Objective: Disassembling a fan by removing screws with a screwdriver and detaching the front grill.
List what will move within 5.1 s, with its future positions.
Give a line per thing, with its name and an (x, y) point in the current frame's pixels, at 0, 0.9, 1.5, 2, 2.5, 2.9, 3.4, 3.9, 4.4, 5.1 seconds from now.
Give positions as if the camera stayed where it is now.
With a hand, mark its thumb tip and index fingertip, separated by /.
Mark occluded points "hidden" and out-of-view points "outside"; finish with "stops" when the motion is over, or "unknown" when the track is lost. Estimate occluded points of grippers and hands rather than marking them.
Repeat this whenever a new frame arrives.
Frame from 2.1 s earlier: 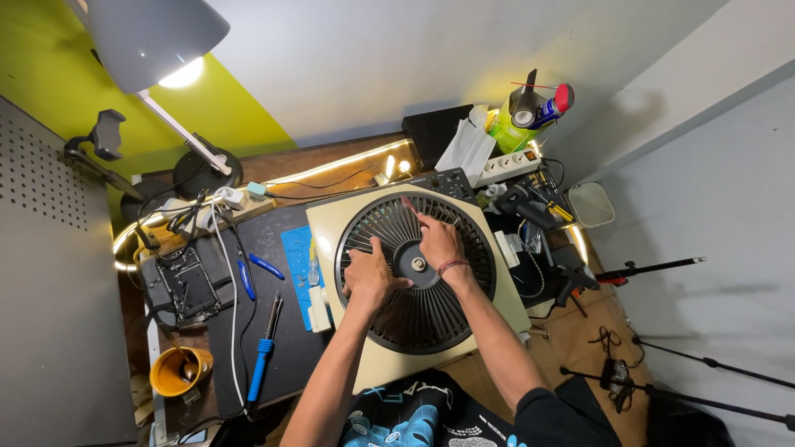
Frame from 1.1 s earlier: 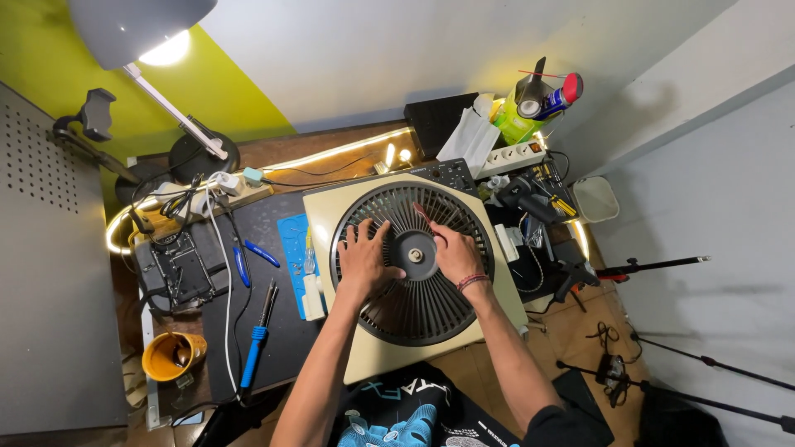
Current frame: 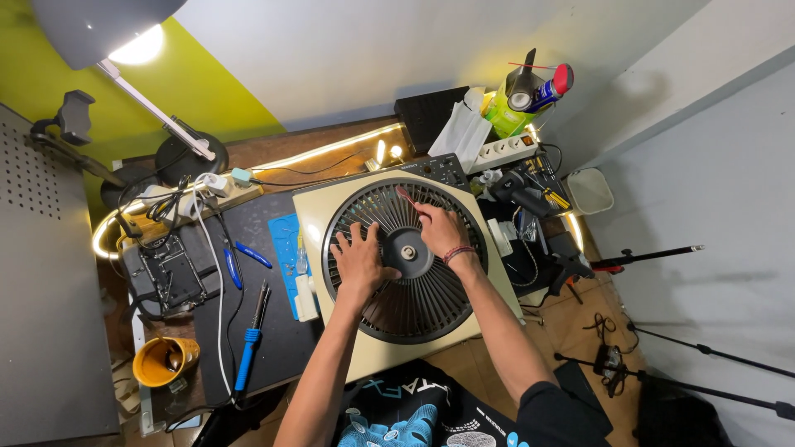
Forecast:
small red brush: (410, 201) (409, 206) (411, 219) (407, 199) (416, 225) (410, 203) (420, 212) (419, 215) (429, 224) (429, 236)
right hand: (424, 218)/(415, 209) (421, 223)/(412, 213) (425, 238)/(417, 228) (419, 214)/(411, 204) (433, 246)/(423, 234) (422, 222)/(415, 211) (434, 234)/(427, 221) (432, 234)/(423, 222) (444, 245)/(435, 232) (442, 260)/(434, 247)

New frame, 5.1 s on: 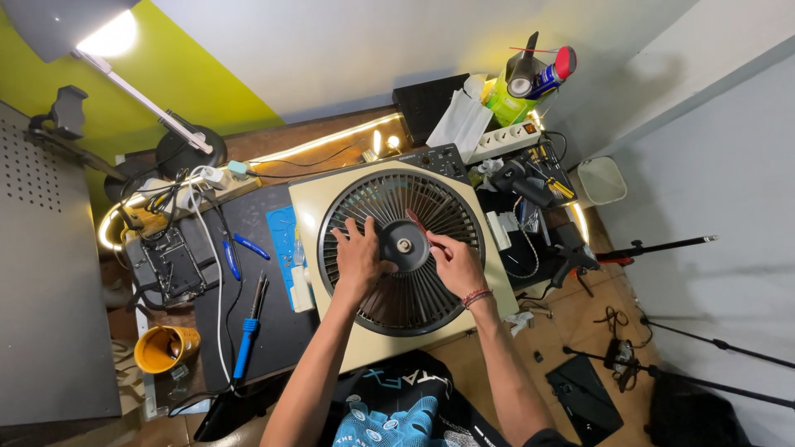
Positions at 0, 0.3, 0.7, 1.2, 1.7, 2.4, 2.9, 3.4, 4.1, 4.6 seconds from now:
small red brush: (420, 226) (430, 210) (438, 192) (441, 192) (433, 210) (424, 186) (414, 218) (411, 199) (418, 209) (410, 192)
left hand: (396, 272)/(366, 220) (400, 272)/(377, 219) (403, 273)/(380, 217) (402, 270)/(381, 216) (403, 268)/(380, 216) (406, 267)/(376, 229) (402, 260)/(373, 241) (399, 262)/(393, 215) stops
right hand: (432, 250)/(425, 237) (443, 229)/(434, 217) (449, 214)/(444, 199) (453, 212)/(446, 201) (443, 233)/(436, 220) (436, 205)/(430, 193) (430, 241)/(419, 226) (426, 217)/(416, 205) (432, 230)/(423, 218) (422, 212)/(419, 208)

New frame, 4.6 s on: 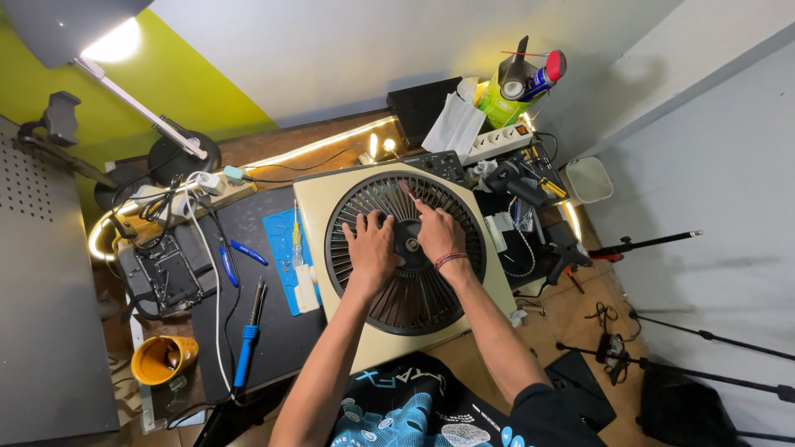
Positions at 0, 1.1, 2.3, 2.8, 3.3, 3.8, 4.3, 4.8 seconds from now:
small red brush: (411, 195) (426, 213) (427, 203) (426, 224) (437, 191) (432, 227) (433, 195) (433, 227)
right hand: (423, 215)/(420, 211) (436, 233)/(427, 222) (440, 224)/(432, 211) (438, 248)/(428, 236) (447, 211)/(441, 200) (443, 254)/(434, 239) (443, 216)/(437, 203) (448, 250)/(439, 235)

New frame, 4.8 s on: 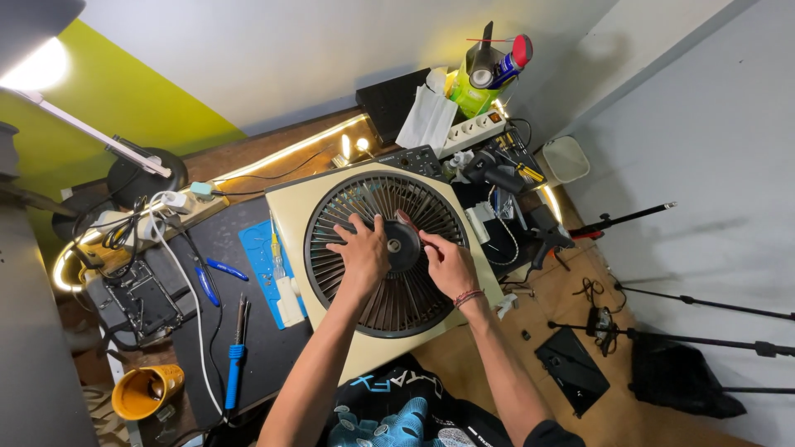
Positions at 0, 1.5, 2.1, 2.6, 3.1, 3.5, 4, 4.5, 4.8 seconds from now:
small red brush: (412, 226) (372, 208) (371, 196) (392, 226) (382, 186) (398, 225) (397, 188) (406, 220) (404, 190)
left hand: (376, 266)/(375, 218) (380, 286)/(362, 236) (385, 291)/(366, 221) (384, 287)/(369, 222) (389, 260)/(366, 222) (373, 236)/(364, 218) (370, 228)/(373, 222) (370, 233)/(373, 218) (373, 234)/(372, 221)
right hand: (429, 247)/(419, 233) (389, 227)/(378, 217) (386, 215)/(376, 205) (410, 247)/(398, 236) (397, 202)/(387, 194) (417, 243)/(405, 234) (409, 204)/(401, 195) (425, 239)/(414, 227) (418, 210)/(411, 197)

